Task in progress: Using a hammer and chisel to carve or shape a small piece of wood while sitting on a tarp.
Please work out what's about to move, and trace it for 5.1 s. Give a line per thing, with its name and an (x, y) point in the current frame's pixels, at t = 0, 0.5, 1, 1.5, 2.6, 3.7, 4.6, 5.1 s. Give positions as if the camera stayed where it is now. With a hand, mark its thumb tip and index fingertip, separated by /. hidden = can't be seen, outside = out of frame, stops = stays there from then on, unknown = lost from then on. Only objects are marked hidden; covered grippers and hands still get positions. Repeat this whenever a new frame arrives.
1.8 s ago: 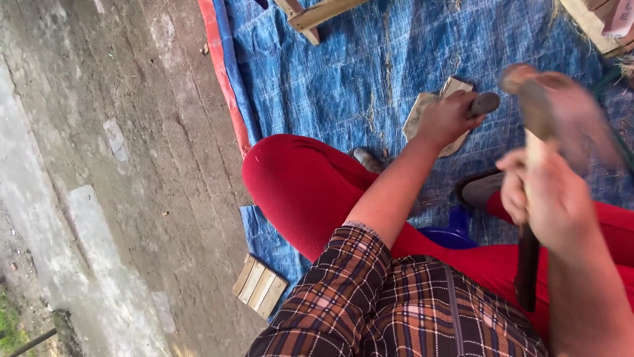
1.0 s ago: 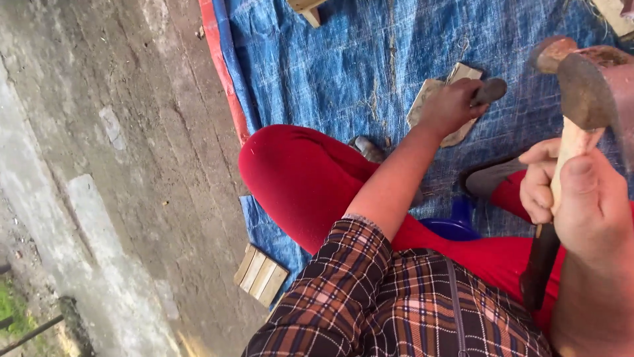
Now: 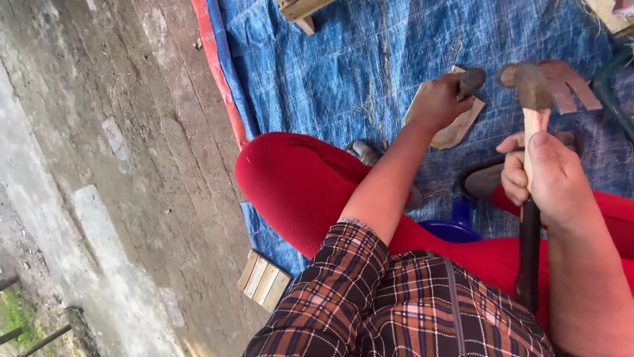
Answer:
claw hammer with wooden handle and black grip: (536, 124) (534, 122) (534, 123) (534, 126) (544, 148) (549, 147) (573, 158) (571, 154)
chisel with dark round handle: (469, 83) (472, 83) (471, 86) (476, 96) (466, 93) stops
right hand: (536, 135)/(506, 148) (534, 131)/(505, 146) (533, 133)/(505, 147) (533, 136)/(503, 151) (545, 165)/(504, 164) (545, 158)/(511, 158) (575, 174)/(522, 167) (578, 172)/(518, 166)

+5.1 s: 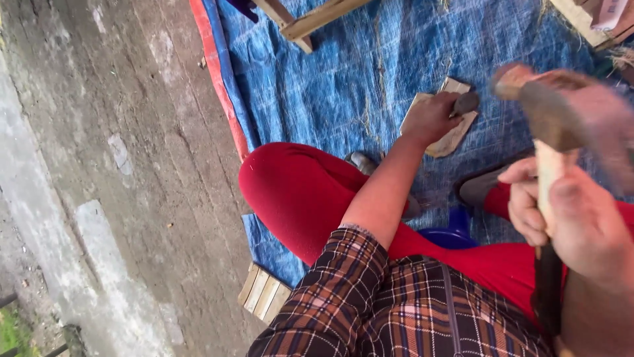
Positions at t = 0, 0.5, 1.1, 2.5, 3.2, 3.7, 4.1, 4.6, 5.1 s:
claw hammer with wooden handle and black grip: (555, 161) (540, 163) (522, 134) (520, 145) (493, 134) (491, 125) (492, 124) (491, 129) (493, 123)
right hand: (561, 177)/(507, 172) (539, 176)/(499, 174) (527, 139)/(498, 155) (520, 158)/(495, 168) (493, 146)/(478, 156) (490, 141)/(478, 151) (496, 135)/(479, 153) (493, 141)/(477, 158) (497, 135)/(480, 153)

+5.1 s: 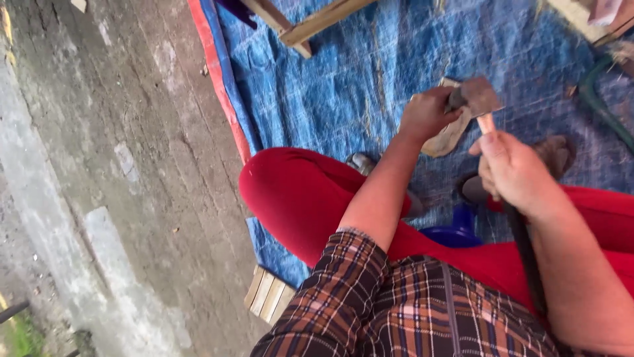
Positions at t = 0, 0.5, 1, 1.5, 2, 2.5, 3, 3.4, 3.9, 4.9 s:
claw hammer with wooden handle and black grip: (486, 124) (487, 128) (487, 128) (484, 122) (488, 119) (489, 120) (490, 124) (483, 116) (478, 113) (478, 117)
chisel with dark round handle: (455, 100) (453, 99) (450, 101) (452, 99) (449, 98) (444, 100) (444, 97) (441, 94) (436, 91) (443, 93)
left hand: (457, 114)/(456, 96) (455, 114)/(453, 94) (453, 113)/(450, 96) (452, 113)/(451, 95) (447, 113)/(446, 95) (443, 114)/(443, 94) (443, 112)/(440, 97) (442, 109)/(438, 91) (440, 107)/(435, 87) (447, 107)/(441, 91)
right hand: (491, 136)/(476, 153) (491, 140)/(473, 156) (491, 139)/(474, 155) (489, 135)/(473, 150) (492, 129)/(475, 146) (492, 127)/(475, 146) (493, 129)/(475, 149) (489, 127)/(472, 147) (484, 124)/(468, 142) (483, 127)/(468, 143)

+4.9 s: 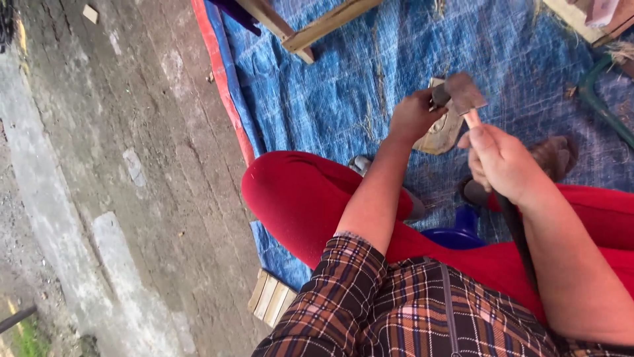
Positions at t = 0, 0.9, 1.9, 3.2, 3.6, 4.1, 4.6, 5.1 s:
claw hammer with wooden handle and black grip: (473, 119) (469, 122) (485, 122) (461, 131) (460, 134) (465, 130) (499, 126) (473, 134)
left hand: (443, 110)/(437, 95) (444, 111)/(440, 97) (443, 117)/(441, 98) (446, 119)/(441, 108) (446, 120)/(441, 104) (444, 119)/(439, 104) (447, 117)/(443, 102) (446, 120)/(445, 104)
right hand: (478, 129)/(464, 145) (472, 129)/(461, 148) (488, 130)/(468, 145) (468, 141)/(454, 158) (465, 141)/(450, 159) (473, 136)/(454, 157) (506, 131)/(479, 150) (476, 140)/(457, 156)

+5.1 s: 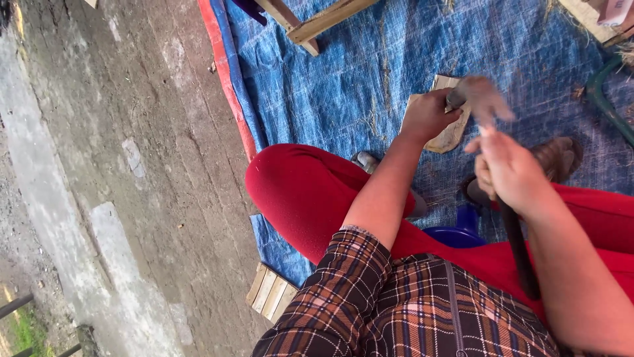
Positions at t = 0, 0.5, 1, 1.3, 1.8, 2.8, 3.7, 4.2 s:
claw hammer with wooden handle and black grip: (487, 129) (482, 122) (487, 118) (533, 141) (518, 135) (521, 142) (519, 131) (526, 158)
chisel with dark round handle: (454, 99) (455, 98) (457, 94) (459, 92) (456, 91) (452, 94) (451, 95) (420, 122)
left hand: (457, 114)/(456, 97) (460, 110)/(456, 103) (461, 105)/(456, 94) (460, 106)/(456, 89) (457, 108)/(454, 89) (455, 109)/(451, 93) (450, 109)/(447, 94) (428, 134)/(416, 134)
right hand: (490, 134)/(469, 151) (484, 136)/(471, 148) (491, 126)/(472, 144) (531, 147)/(499, 152) (517, 143)/(493, 147) (512, 154)/(494, 149) (519, 135)/(495, 148) (532, 170)/(500, 182)

